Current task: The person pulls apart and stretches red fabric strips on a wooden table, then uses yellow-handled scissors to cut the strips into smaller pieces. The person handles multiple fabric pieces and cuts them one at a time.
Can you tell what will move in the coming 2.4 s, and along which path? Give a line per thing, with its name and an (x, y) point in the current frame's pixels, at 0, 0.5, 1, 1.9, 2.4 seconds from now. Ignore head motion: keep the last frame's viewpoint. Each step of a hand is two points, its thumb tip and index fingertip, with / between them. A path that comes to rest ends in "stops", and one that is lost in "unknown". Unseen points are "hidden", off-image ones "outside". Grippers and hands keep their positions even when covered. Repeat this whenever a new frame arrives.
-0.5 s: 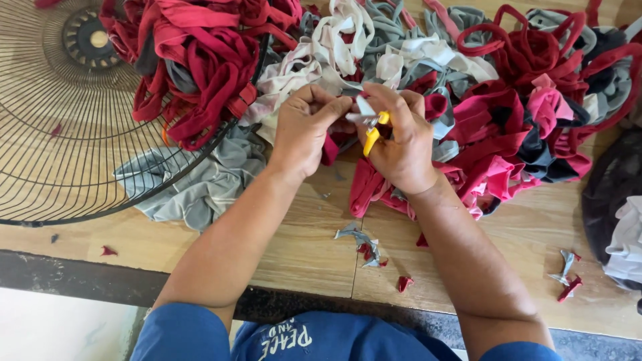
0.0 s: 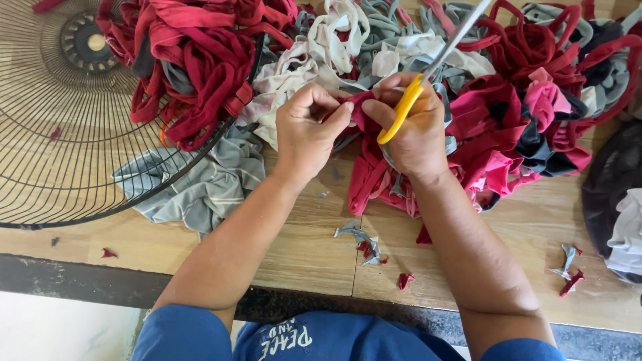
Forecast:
yellow-handled scissors: (417, 85) (396, 115) (406, 103) (393, 111) (414, 84)
left hand: (352, 110)/(337, 116) (350, 112)/(340, 121) (347, 107)/(337, 117) (344, 102)/(333, 107) (349, 94)/(343, 101)
right hand: (370, 108)/(385, 85) (370, 110)/(385, 77) (366, 109)/(393, 69) (361, 113)/(382, 64) (366, 108)/(388, 89)

